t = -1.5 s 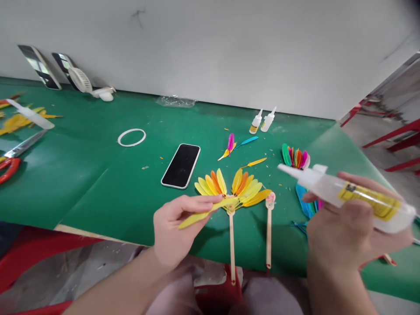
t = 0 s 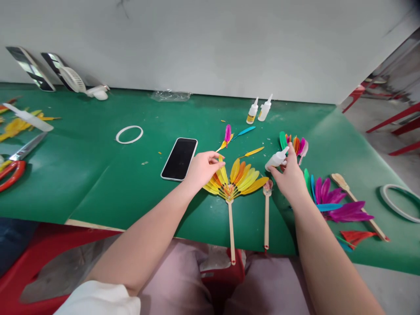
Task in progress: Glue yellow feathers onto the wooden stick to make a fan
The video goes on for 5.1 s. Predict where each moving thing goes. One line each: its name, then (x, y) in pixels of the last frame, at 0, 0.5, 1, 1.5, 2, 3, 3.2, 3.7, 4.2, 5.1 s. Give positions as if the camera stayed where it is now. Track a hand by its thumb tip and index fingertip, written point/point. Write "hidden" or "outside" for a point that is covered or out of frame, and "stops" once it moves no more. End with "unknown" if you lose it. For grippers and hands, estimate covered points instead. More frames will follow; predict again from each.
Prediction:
golden yellow feather: (224, 144) (224, 144) (224, 144) (224, 144) (224, 144) (224, 144) (224, 144) (224, 144) (224, 144) (214, 137)
left hand: (225, 163)/(224, 160) (226, 167)/(224, 161) (226, 169)/(225, 157) (225, 164)/(225, 154) (222, 166)/(223, 155) (221, 165)/(224, 152) (221, 165)/(224, 152) (225, 167)/(226, 154) (221, 154)/(221, 146) (211, 142)/(210, 143)
right hand: (267, 167)/(288, 142) (238, 201)/(234, 188) (227, 204)/(227, 193) (228, 205)/(227, 193) (228, 205)/(227, 193) (227, 205)/(227, 194) (229, 203)/(231, 191) (231, 202)/(230, 196) (236, 200)/(233, 192) (264, 195)/(258, 188)

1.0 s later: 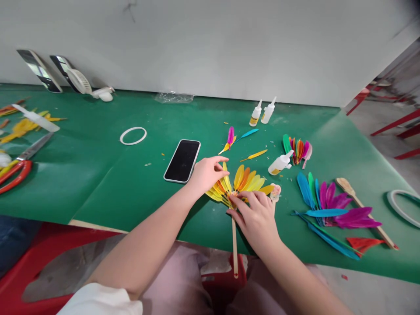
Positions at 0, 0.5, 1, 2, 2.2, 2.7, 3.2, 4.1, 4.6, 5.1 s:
golden yellow feather: (227, 145) (227, 145) (227, 145) (227, 145) (227, 145) (227, 145) (227, 146) (217, 139) (232, 169) (233, 170)
left hand: (229, 172)/(228, 160) (228, 166)/(229, 156) (225, 169)/(226, 158) (224, 168)/(227, 154) (224, 168)/(227, 155) (228, 170)/(229, 156) (225, 157)/(224, 148) (214, 145)/(213, 145) (241, 177)/(236, 180) (237, 177)/(225, 176)
right hand: (231, 208)/(231, 196) (231, 208)/(231, 196) (231, 208)/(230, 197) (230, 209)/(230, 198) (232, 207)/(234, 194) (234, 206)/(233, 199) (240, 204)/(237, 196) (268, 200)/(263, 192) (264, 200)/(258, 193) (247, 205)/(241, 197)

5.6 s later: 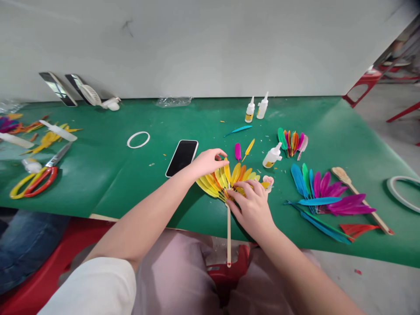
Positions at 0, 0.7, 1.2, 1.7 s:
golden yellow feather: (227, 171) (228, 170) (227, 164) (222, 189)
left hand: (229, 164)/(226, 160) (233, 169)/(235, 156) (230, 164)/(231, 149) (238, 196)/(236, 191)
right hand: (230, 197)/(227, 193) (230, 197)/(228, 193) (240, 194)/(240, 181) (237, 202)/(233, 200)

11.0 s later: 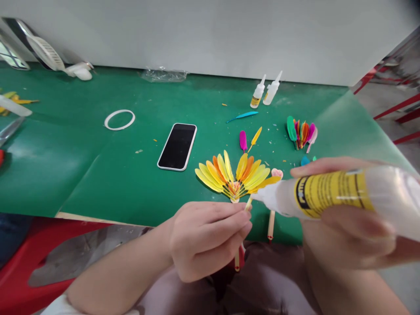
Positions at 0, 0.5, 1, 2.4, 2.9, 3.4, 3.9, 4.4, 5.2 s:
glue bottle with yellow label: hidden hidden (318, 155) (324, 200) (280, 168) (245, 171) (266, 158) (301, 144) (286, 153)
golden yellow feather: (249, 203) (249, 202) (244, 206) (245, 205) (215, 255) (226, 248) (227, 237) (229, 155) (234, 158)
left hand: (245, 232)/(259, 225) (245, 229)/(255, 228) (235, 238)/(249, 236) (238, 231)/(251, 229) (237, 228)/(242, 224) (236, 224)/(238, 223) (236, 223)/(244, 219) (235, 160)/(234, 157) (239, 165)/(231, 163)

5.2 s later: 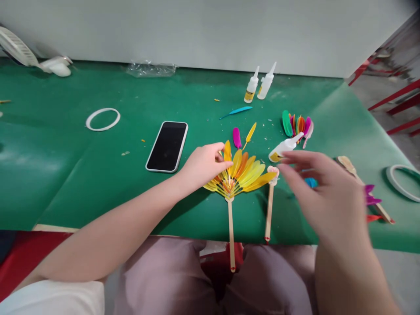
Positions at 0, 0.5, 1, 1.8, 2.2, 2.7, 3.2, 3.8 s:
golden yellow feather: (228, 157) (226, 161) (227, 161) (225, 163) (227, 164) (222, 165) stops
left hand: (233, 164)/(225, 162) (231, 168)/(224, 159) (229, 168)/(222, 166) (227, 169)/(220, 168) (224, 164)/(226, 161) (221, 163)/(227, 148) (225, 158)/(229, 147) (223, 160)/(227, 148)
right hand: (281, 168)/(282, 155) (236, 188)/(227, 187) (226, 211)/(224, 196) (225, 207)/(224, 190) stops

